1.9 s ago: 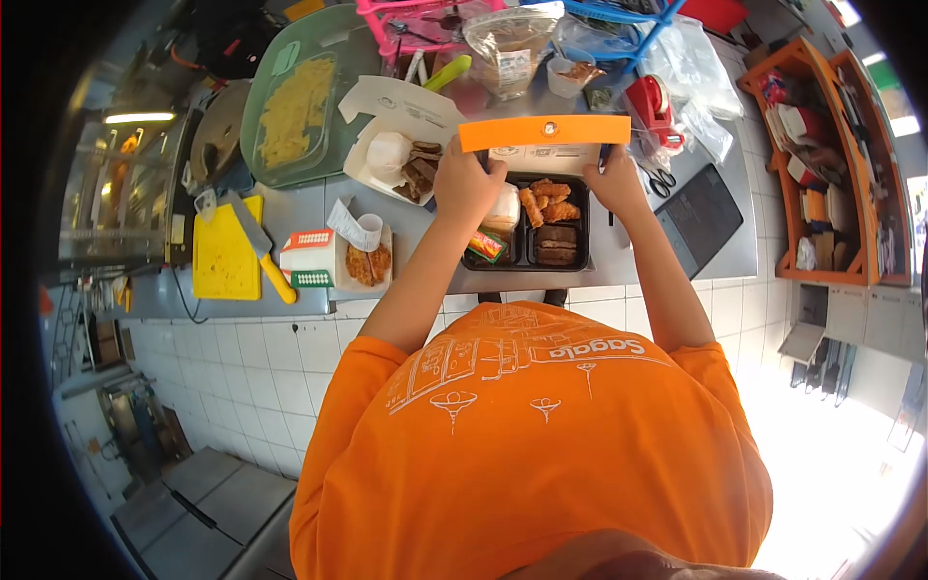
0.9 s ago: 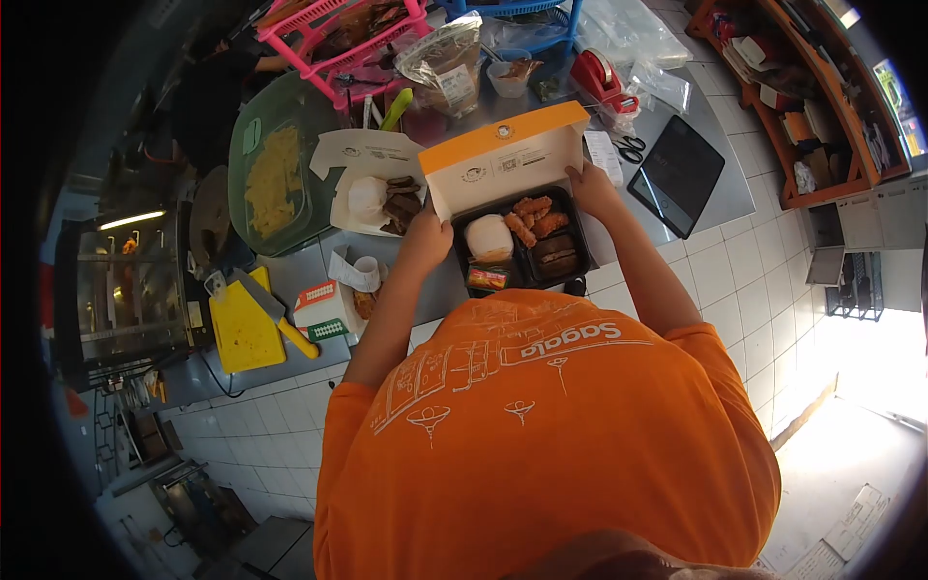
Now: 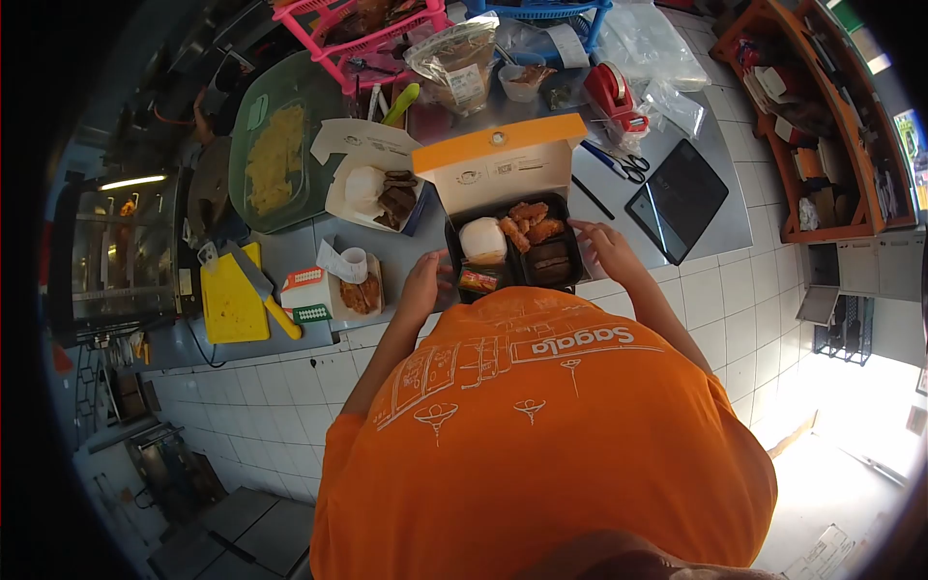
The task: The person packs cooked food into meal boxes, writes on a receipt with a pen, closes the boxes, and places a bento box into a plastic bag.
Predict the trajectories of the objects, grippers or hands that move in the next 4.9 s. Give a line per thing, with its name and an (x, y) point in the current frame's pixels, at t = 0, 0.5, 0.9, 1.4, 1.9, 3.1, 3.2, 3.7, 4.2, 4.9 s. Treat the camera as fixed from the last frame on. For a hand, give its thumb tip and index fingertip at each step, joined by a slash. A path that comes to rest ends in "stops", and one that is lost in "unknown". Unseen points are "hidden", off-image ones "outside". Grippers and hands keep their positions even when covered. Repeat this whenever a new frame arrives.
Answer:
orange Mang Katsu bento box: (508, 215) (510, 211) (509, 218) (522, 238) (517, 256) (513, 257) (514, 256) (531, 261) (531, 269) (500, 229)
left hand: (434, 251)/(441, 248) (412, 187)/(453, 211) (415, 181)/(448, 197) (429, 238)/(450, 253) (467, 297)/(465, 302) (472, 267)/(448, 244) (468, 245)/(449, 232) (474, 234)/(472, 235) (486, 225)/(485, 235) (464, 278)/(471, 259)
right hand: (588, 228)/(581, 210) (592, 142)/(567, 179) (582, 153)/(564, 156) (607, 243)/(593, 242) (582, 273)/(587, 278) (575, 281)/(596, 265) (576, 281)/(594, 261) (590, 281)/(600, 262) (596, 285)/(594, 281) (644, 151)/(645, 154)

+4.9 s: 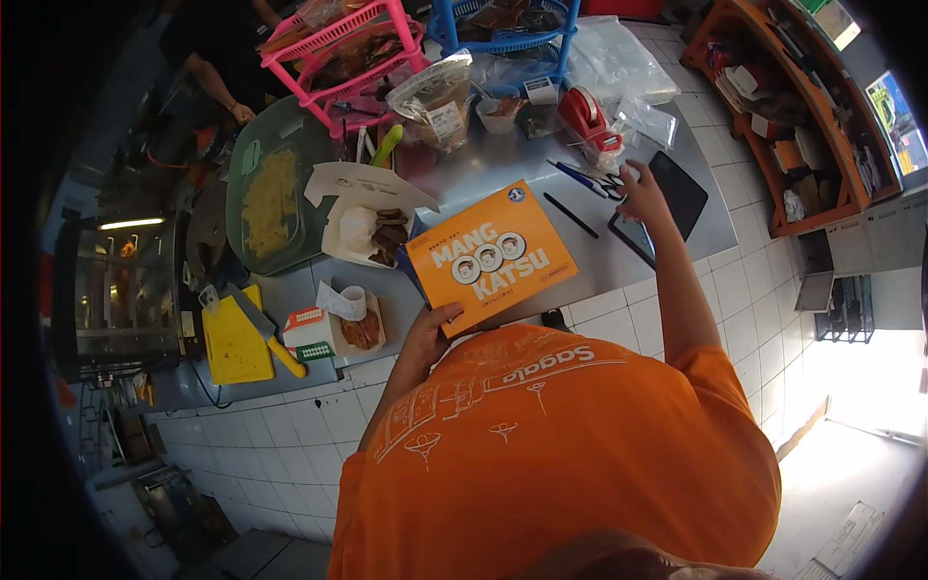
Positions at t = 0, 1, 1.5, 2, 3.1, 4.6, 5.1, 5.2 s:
orange Mang Katsu bento box: (489, 258) (498, 212) (516, 175) (547, 174) (488, 185) stops
long white paper receipt: (342, 300) (342, 300) (342, 300) (342, 300) (331, 304) (466, 280) stops
black pen: (570, 215) (570, 215) (570, 215) (570, 215) (570, 215) (489, 255) (465, 263) (463, 258)
left hand: (458, 307)/(463, 289) (499, 269)/(499, 259) (535, 234)/(531, 225) (556, 242)/(560, 233) (294, 323)/(303, 320) (490, 307)/(431, 273) stops
right hand: (618, 169)/(620, 171) (612, 164)/(604, 167) (588, 203)/(583, 211) (593, 189)/(577, 199) (338, 312)/(347, 298) (484, 262)/(477, 265) (458, 267)/(453, 274) (458, 266)/(454, 273)

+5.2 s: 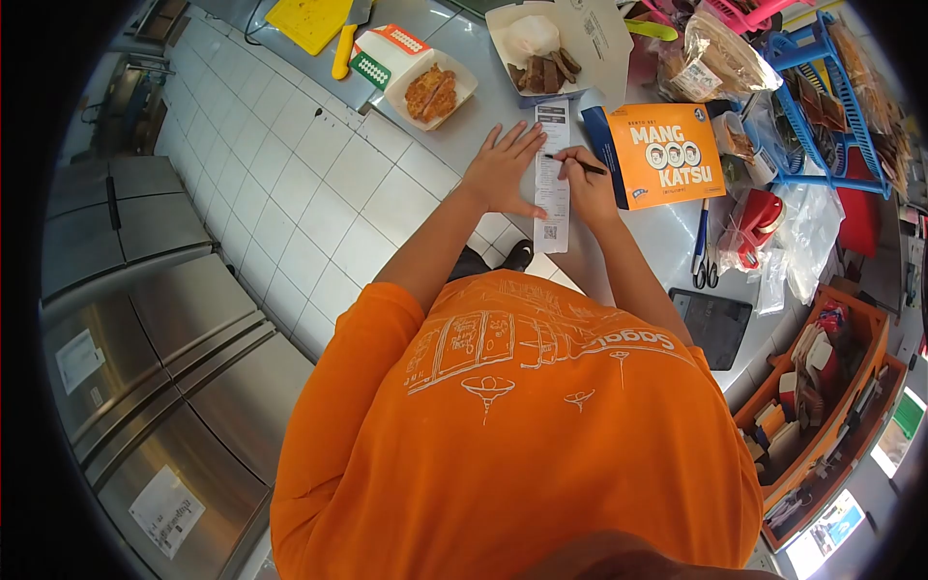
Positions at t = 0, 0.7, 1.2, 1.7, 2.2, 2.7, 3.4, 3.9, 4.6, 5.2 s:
black pen: (574, 162) (587, 176) (586, 183) (591, 185) (594, 186) (567, 186) stops
small cup of green sauce: hidden hidden hidden hidden hidden (744, 145) (730, 145) (537, 22) hidden hidden
right hand: (570, 163)/(558, 162) (585, 174)/(573, 176) (584, 181)/(573, 181) (587, 183)/(577, 184) (585, 189)/(577, 185) (724, 167)/(727, 148) (726, 155)/(727, 158) (533, 11)/(544, 12) outside outside

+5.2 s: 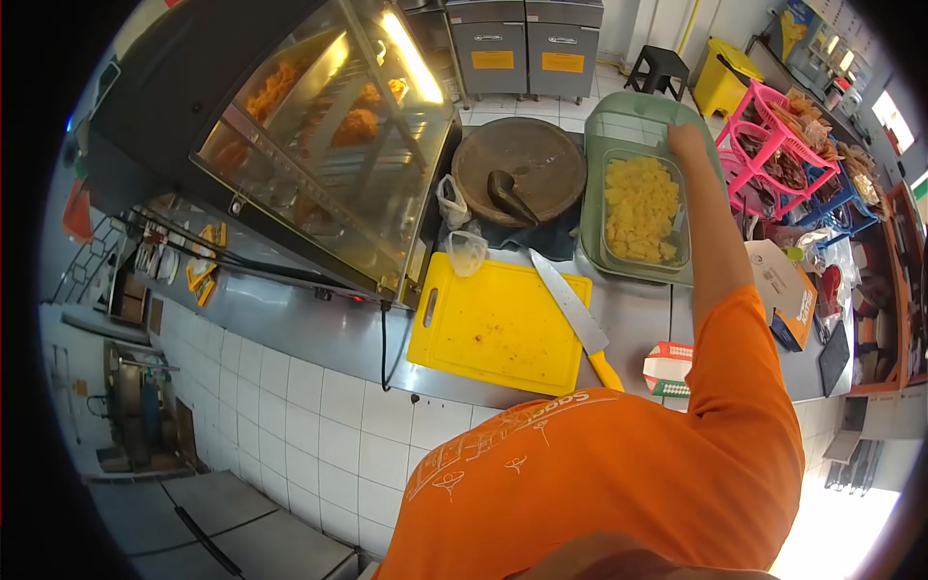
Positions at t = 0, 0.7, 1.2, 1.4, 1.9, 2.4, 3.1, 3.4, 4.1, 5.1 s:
translucent green plastic lid: (645, 186) (517, 192) (521, 214) stops
metal serving spoon: hidden hidden (665, 248) (665, 248) (672, 223) (670, 237) (679, 250) (672, 252) (679, 240) (762, 323)
left hand: (444, 446)/(450, 444) (427, 418)/(438, 420) (445, 422)/(458, 424) (469, 439)/(483, 443) (625, 323)/(625, 324) (665, 274)/(664, 270) (668, 273)/(672, 268) (668, 273)/(675, 269) (673, 274)/(681, 272) (663, 343)/(665, 325)
right hand: (666, 130)/(675, 132) (523, 110)/(530, 123) (579, 161)/(579, 165) (670, 212)/(674, 204) (694, 237)/(684, 231) (700, 255)/(686, 247) (704, 260)/(693, 257) (693, 258)/(685, 257) (706, 243)/(705, 243) (775, 355)/(771, 338)

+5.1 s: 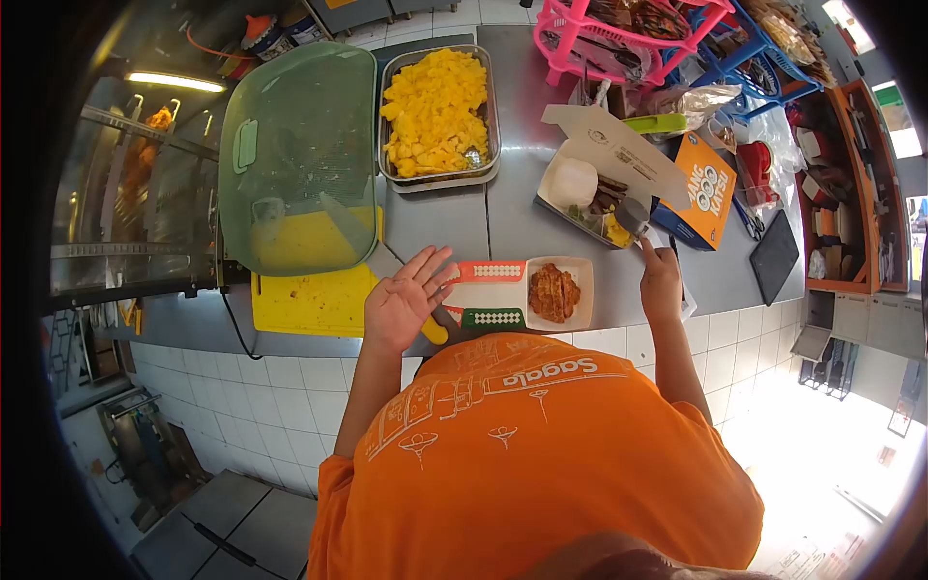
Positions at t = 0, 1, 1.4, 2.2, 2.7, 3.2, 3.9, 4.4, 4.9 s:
long white paper receipt: (684, 294) (684, 294) (684, 294) (684, 294) (684, 294) (684, 294) (536, 334) (533, 440) (700, 328)
translucent green plastic lid: (299, 159) (298, 161) (310, 160) (400, 80) (451, 94) (458, 111) stops
metal serving spoon: (634, 219) (477, 157) stops
left hand: (398, 280)/(434, 249) (255, 153)/(223, 153) (262, 132)/(243, 136) (398, 8)/outside (456, 27)/(436, 26) (388, 210)/(347, 174) (405, 415)/(389, 398) (538, 448)/(539, 437) (688, 354)/(689, 355)
right hand: (655, 263)/(644, 239) (468, 211)/(492, 161) (525, 313)/(558, 283) (592, 428)/(599, 427) (553, 475)/(557, 476) (569, 400)/(565, 404) (516, 338)/(517, 337) (550, 454)/(546, 447) (712, 367)/(716, 347)

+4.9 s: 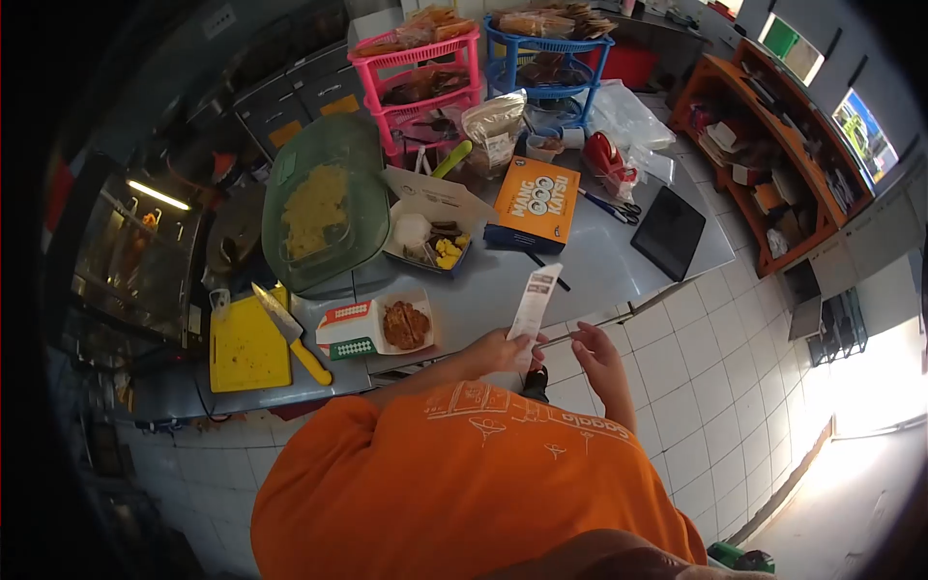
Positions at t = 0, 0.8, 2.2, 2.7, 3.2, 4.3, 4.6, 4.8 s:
long white paper receipt: (534, 307) (492, 281) (364, 270) (359, 276) (365, 300) (480, 275) (488, 283) (491, 282)
black pen: (551, 273) (551, 273) (551, 273) (551, 273) (551, 273) (558, 304) (542, 276) (547, 266)
clear packet of brown sauce: hidden (558, 19) (420, 196) (487, 92) (546, 18) hidden hidden hidden
left hand: (528, 337)/(541, 342) (492, 276)/(498, 273) (372, 282)/(382, 264) (368, 288)/(377, 270) (386, 310)/(385, 289) (515, 284)/(475, 266) (513, 302)/(479, 272) (522, 310)/(482, 273)
right hand: (574, 346)/(580, 327) (560, 20)/(566, 12) (425, 177)/(425, 174) (413, 193)/(398, 177) (550, 10)/(549, 7) (571, 283)/(568, 282) (558, 271)/(561, 264) (551, 269)/(556, 265)

